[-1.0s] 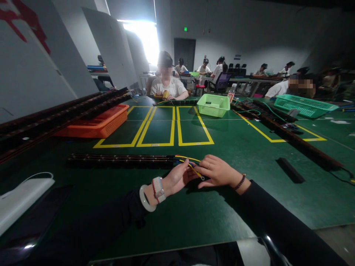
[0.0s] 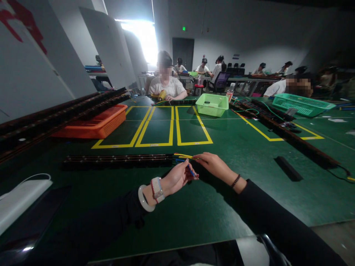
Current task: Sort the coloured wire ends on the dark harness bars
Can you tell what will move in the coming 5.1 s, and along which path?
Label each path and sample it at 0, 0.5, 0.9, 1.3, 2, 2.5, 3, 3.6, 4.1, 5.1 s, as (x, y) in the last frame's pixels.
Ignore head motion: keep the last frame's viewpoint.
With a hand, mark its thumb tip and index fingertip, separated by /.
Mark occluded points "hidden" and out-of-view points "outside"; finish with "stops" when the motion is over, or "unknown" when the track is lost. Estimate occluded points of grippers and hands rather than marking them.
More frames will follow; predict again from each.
dark harness bar with coloured wires: (126, 160) (126, 160) (127, 161) (126, 160) (127, 161) (122, 160) (191, 116) (223, 104) stops
left hand: (189, 161)/(192, 167) (188, 161)/(191, 166) (189, 160)/(192, 166) (192, 161)/(194, 171) (203, 173)/(199, 186) (204, 178)/(201, 192) (205, 176)/(201, 187) (205, 176)/(201, 188) (205, 177)/(201, 188) (109, 122)/(108, 123)
right hand: (198, 161)/(193, 158) (196, 170)/(193, 159) (196, 175)/(190, 171) (198, 164)/(196, 165) (188, 155)/(187, 152) (168, 162)/(169, 153) (218, 119)/(221, 109) (229, 109)/(237, 106) (221, 105)/(222, 102) (185, 149)/(184, 144)

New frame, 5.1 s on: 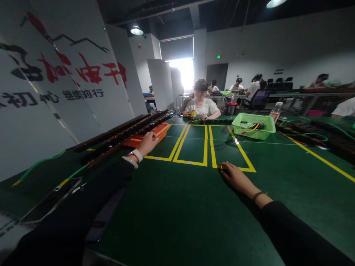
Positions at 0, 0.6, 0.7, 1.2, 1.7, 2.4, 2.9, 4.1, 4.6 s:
dark harness bar with coloured wires: hidden (137, 129) (138, 129) (140, 125) (150, 117) (159, 136) (181, 169) (175, 175) (179, 180)
left hand: (158, 138)/(158, 138) (149, 130)/(146, 127) (149, 129)/(147, 127) (150, 122)/(149, 121) (161, 117)/(161, 118) (140, 137)/(142, 132) (140, 169)/(144, 159) (229, 212)/(226, 215) (237, 190)/(249, 199)
right hand: (222, 172)/(220, 165) (222, 170)/(221, 163) (222, 170)/(221, 163) (222, 170)/(220, 163) (222, 170)/(220, 163) (223, 170)/(222, 158) (225, 174)/(222, 174) (227, 187)/(228, 191) (238, 196)/(238, 202)

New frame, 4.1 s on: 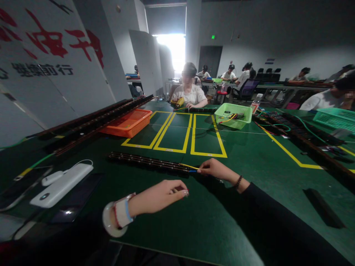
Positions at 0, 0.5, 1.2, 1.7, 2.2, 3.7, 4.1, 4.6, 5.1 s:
left hand: (189, 192)/(190, 194) (204, 174)/(212, 181) (202, 175)/(211, 175) (201, 174)/(210, 176) (202, 175)/(208, 178) (201, 173)/(211, 176) (200, 172)/(209, 173) (202, 175)/(209, 183) (200, 173)/(206, 185)
right hand: (198, 172)/(199, 175) (206, 179)/(206, 184) (206, 179)/(206, 184) (205, 181)/(203, 181) (205, 186)/(202, 180) (210, 180)/(213, 179) (210, 178)/(211, 178) (213, 172)/(212, 173) (211, 178)/(211, 176)

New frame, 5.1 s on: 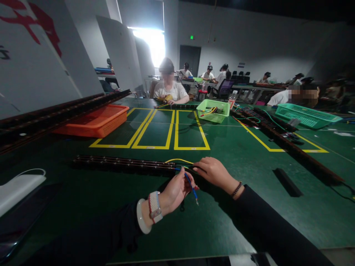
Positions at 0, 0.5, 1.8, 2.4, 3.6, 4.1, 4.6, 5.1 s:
left hand: (184, 168)/(191, 178) (185, 168)/(192, 176) (194, 175)/(198, 188) (196, 176)/(200, 188) (185, 167)/(193, 166) (187, 167)/(195, 169) (187, 166)/(191, 171) (185, 168)/(192, 170)
right hand: (195, 170)/(196, 169) (193, 200)/(189, 193) (194, 165)/(189, 158) (188, 174)/(186, 173) (191, 170)/(196, 176) (190, 174)/(188, 177) (193, 176)/(189, 173) (194, 186)/(189, 178)

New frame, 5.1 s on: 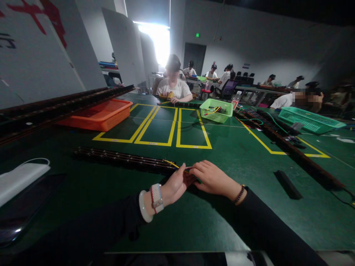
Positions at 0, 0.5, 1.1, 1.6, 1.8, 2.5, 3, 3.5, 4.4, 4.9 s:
left hand: (187, 165)/(194, 168) (187, 164)/(193, 167) (186, 162)/(193, 171) (188, 164)/(193, 170) (188, 166)/(192, 170) (188, 165)/(195, 167) (188, 162)/(196, 167) (190, 164)/(196, 169) (188, 164)/(197, 170) (192, 166)/(201, 175)
right hand: (195, 183)/(191, 175) (205, 179)/(189, 175) (197, 183)/(188, 178) (198, 164)/(195, 161) (197, 169)/(192, 166) (195, 178)/(196, 176) (198, 165)/(197, 166) (199, 165)/(196, 166) (199, 202)/(192, 178) (198, 174)/(195, 173)

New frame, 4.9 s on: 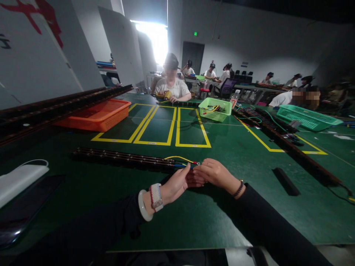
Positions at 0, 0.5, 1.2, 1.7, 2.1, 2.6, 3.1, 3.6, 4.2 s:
left hand: (191, 164)/(200, 173) (197, 169)/(201, 190) (199, 170)/(201, 191) (199, 171)/(202, 191) (194, 165)/(200, 183) (186, 161)/(194, 167) (186, 163)/(193, 165) (186, 162)/(196, 161) (186, 164)/(192, 165)
right hand: (197, 172)/(194, 171) (197, 177)/(197, 180) (191, 166)/(187, 162) (189, 170)/(185, 169) (192, 168)/(189, 172) (192, 169)/(186, 166) (194, 164)/(195, 165) (191, 168)/(196, 176) (191, 181)/(193, 174)

